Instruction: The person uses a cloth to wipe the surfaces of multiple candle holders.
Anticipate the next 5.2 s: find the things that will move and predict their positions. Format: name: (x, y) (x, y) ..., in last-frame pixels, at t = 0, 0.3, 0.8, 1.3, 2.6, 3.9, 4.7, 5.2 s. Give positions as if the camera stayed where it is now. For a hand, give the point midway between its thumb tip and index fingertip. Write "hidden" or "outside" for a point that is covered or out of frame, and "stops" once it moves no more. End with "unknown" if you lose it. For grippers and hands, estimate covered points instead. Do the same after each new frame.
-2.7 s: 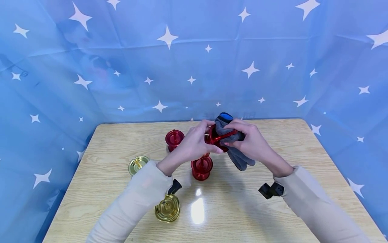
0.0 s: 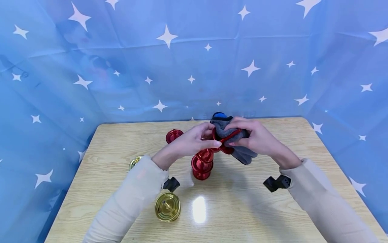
gray cleaning cloth: (233, 139) (234, 142) (238, 142) (243, 143) (228, 147) (231, 147) (225, 147) (230, 136)
red metal candle holder: (213, 146) (213, 147) (214, 146) (211, 133) (207, 135) (209, 137) (205, 134) (210, 137)
left hand: (225, 136) (224, 137) (224, 136) (218, 129) (218, 133) stops
right hand: (231, 139) (231, 139) (236, 136) (242, 129) (225, 135) (226, 134) (223, 132) (226, 134)

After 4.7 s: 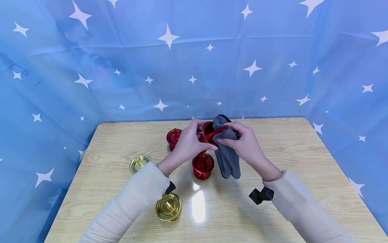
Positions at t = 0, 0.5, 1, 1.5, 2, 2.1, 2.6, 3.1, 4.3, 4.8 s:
gray cleaning cloth: (226, 148) (232, 138) (228, 148) (232, 145) (231, 148) (231, 146) (229, 150) stops
red metal candle holder: (207, 135) (212, 138) (207, 135) (212, 149) (207, 137) (208, 136) (210, 133) (213, 133) stops
left hand: (217, 134) (218, 136) (218, 134) (218, 143) (215, 131) (214, 128) (209, 121) (216, 135) (217, 140) (214, 140)
right hand: (224, 133) (227, 135) (225, 131) (226, 141) (232, 131) (235, 129) (229, 138) (231, 135) (230, 137) (231, 139)

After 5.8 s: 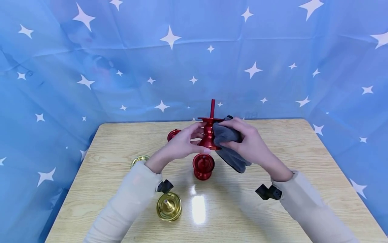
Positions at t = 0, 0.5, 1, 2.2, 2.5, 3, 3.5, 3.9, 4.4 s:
gray cleaning cloth: (230, 145) (228, 147) (228, 146) (232, 152) (233, 152) (234, 144) (243, 146) (244, 148) (245, 152)
red metal candle holder: (209, 132) (208, 133) (211, 134) (214, 149) (213, 145) (185, 134) (173, 144) (169, 151) (174, 162)
left hand: (214, 136) (216, 137) (213, 138) (218, 139) (217, 135) (188, 125) (174, 138) (172, 147) (177, 158)
right hand: (225, 135) (224, 136) (230, 135) (229, 139) (230, 137) (240, 133) (248, 134) (249, 135) (250, 139)

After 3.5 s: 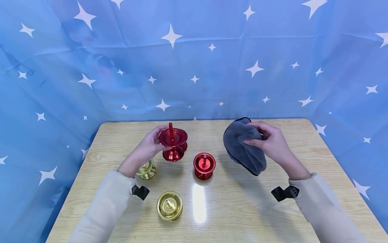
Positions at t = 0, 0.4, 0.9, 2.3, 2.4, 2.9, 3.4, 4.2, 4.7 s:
gray cleaning cloth: (244, 146) (245, 148) (247, 152) (248, 154) (248, 154) (246, 154) (246, 156) stops
red metal candle holder: (173, 143) (170, 150) (174, 161) (174, 166) stops
left hand: (175, 137) (173, 146) (178, 157) (176, 164) (174, 161) (184, 140) (208, 149) (209, 163) (209, 164)
right hand: (250, 134) (251, 135) (251, 139) (252, 141) (252, 141) (251, 141) (250, 142) stops

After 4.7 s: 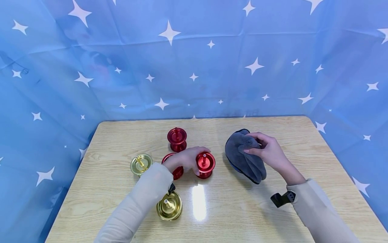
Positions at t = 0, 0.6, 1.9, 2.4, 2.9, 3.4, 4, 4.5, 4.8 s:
gray cleaning cloth: (245, 156) (246, 154) (229, 143) (231, 148) (229, 153) (228, 157) (228, 156) (236, 143) (231, 147)
red metal candle holder: (205, 165) (205, 154) (208, 140) (209, 144) (208, 148) (205, 150) (206, 149) (203, 148) (207, 146)
left hand: (209, 163) (210, 152) (217, 138) (218, 142) (218, 145) (220, 146) (220, 145) (213, 143) (217, 140)
right hand: (250, 143) (251, 141) (227, 137) (224, 140) (221, 146) (221, 148) (222, 146) (237, 135) (228, 139)

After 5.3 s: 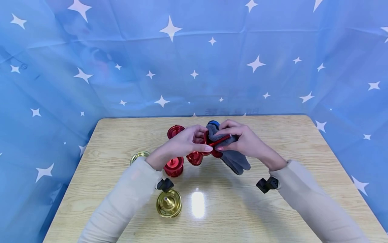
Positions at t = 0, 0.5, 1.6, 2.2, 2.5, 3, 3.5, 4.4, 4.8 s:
red metal candle holder: (206, 148) (206, 150) (208, 131) (206, 135) (206, 141) (206, 139) (207, 138) (206, 140) (207, 145)
left hand: (216, 139) (218, 139) (216, 128) (216, 132) (218, 140) (218, 136) (217, 133) (217, 139) (216, 142)
right hand: (222, 144) (222, 144) (237, 126) (229, 140) (229, 146) (228, 140) (230, 137) (227, 141) (227, 142)

